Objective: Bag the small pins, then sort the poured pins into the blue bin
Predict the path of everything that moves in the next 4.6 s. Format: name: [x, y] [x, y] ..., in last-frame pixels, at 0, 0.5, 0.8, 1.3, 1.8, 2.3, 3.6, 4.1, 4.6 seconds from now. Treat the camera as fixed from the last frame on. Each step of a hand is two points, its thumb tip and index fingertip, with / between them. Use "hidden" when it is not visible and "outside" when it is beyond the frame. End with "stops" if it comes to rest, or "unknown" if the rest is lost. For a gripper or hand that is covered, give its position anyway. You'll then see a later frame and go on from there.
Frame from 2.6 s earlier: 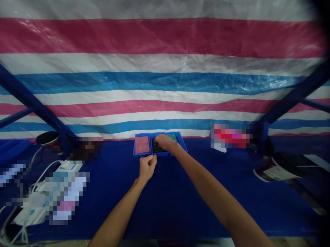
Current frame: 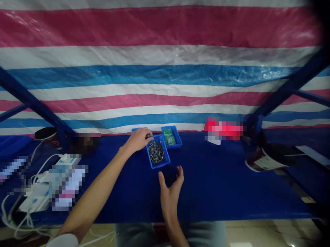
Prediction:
blue plastic bin: [158, 152] [157, 152] [156, 152] [156, 151] [155, 152] [156, 151] [155, 143] [156, 138] [155, 139]
pile of small metal pins: [157, 152] [157, 155] [156, 158] [156, 163] [155, 163] [156, 163] [154, 165] [154, 164] [154, 169]
left hand: [154, 138]/[152, 139] [155, 141]/[155, 139] [154, 143]/[154, 141] [153, 151]/[154, 149] [153, 152]/[152, 151] [152, 156]/[151, 155] [151, 134]/[151, 134] [156, 123]/[154, 127] [155, 127]/[154, 125]
right hand: [163, 173]/[180, 166] [152, 163]/[175, 157] [150, 163]/[170, 155] [149, 164]/[168, 154] [149, 165]/[168, 154] [150, 163]/[168, 154] [149, 162]/[166, 155] [150, 162]/[166, 155] [165, 160]/[171, 155]

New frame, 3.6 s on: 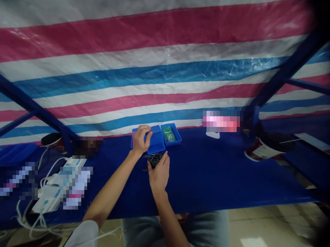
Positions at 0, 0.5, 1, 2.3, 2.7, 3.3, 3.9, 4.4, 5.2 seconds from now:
left hand: [150, 132]/[150, 132] [155, 122]/[154, 126] [154, 126]/[154, 124] [154, 149]/[153, 146] [155, 145]/[154, 142] [155, 152]/[156, 152] [156, 152]/[157, 153] [155, 152]/[155, 158] [156, 154]/[158, 152]
right hand: [151, 160]/[167, 152] [152, 159]/[167, 151] [165, 156]/[171, 151] [171, 165]/[169, 168] [172, 162]/[171, 165] [161, 147]/[158, 149] [160, 152]/[156, 152] [159, 153]/[158, 156] [156, 154]/[157, 152]

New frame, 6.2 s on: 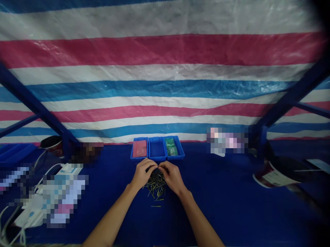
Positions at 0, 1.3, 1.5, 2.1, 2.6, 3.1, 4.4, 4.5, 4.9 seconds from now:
left hand: [157, 166]/[158, 167] [157, 167]/[159, 170] [156, 168]/[158, 170] [154, 166]/[149, 174] [156, 166]/[157, 171] [156, 167]/[159, 168] [156, 167]/[158, 171] [156, 167]/[157, 171] [154, 167]/[153, 174]
right hand: [161, 167]/[158, 169] [160, 167]/[160, 173] [160, 166]/[161, 175] [159, 168]/[156, 169] [161, 167]/[155, 166] [161, 165]/[162, 175] [160, 167]/[159, 173] [160, 167]/[162, 175] [159, 168]/[159, 175]

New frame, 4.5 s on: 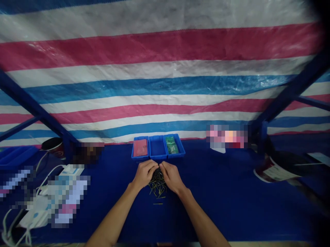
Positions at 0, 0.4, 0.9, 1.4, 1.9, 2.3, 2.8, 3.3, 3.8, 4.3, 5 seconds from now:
single thin metal pin: [158, 204] [158, 204] [158, 204] [158, 204] [158, 204] [158, 204] [158, 204] [157, 203] [156, 162] hidden hidden
left hand: [157, 166]/[158, 169] [155, 165]/[154, 172] [157, 165]/[156, 170] [156, 164]/[157, 169] [147, 159]/[148, 165] [143, 157]/[145, 161] [140, 154]/[143, 159] [146, 158]/[148, 162] [150, 163]/[153, 163] [155, 164]/[156, 168] [155, 164]/[156, 167]
right hand: [161, 165]/[163, 173] [159, 166]/[160, 173] [162, 166]/[156, 167] [161, 165]/[159, 169] [169, 159]/[167, 162] [167, 145]/[167, 143] [163, 206]/[161, 203] [164, 204]/[162, 208] [159, 161]/[158, 163] [159, 166]/[155, 166] [159, 165]/[155, 165]

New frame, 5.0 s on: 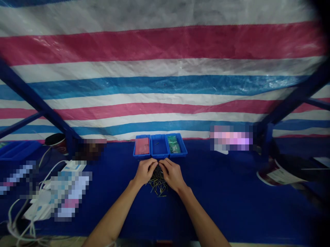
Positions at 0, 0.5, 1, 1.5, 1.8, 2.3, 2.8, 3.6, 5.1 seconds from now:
right hand: [161, 164]/[157, 164] [161, 164]/[158, 165] [161, 165]/[157, 164] [161, 165]/[158, 166] [162, 165]/[159, 166] [162, 164]/[158, 164] [161, 164]/[158, 165] [162, 164]/[161, 170] [162, 163]/[160, 166]

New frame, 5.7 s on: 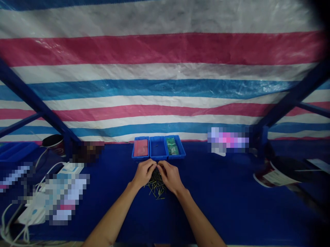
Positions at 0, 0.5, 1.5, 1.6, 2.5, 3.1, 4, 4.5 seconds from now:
right hand: [159, 167]/[157, 167] [160, 167]/[156, 166] [160, 166]/[156, 167] [160, 167]/[156, 166] [161, 163]/[164, 174] [159, 166]/[158, 171] [161, 166]/[159, 169] [162, 165]/[160, 168]

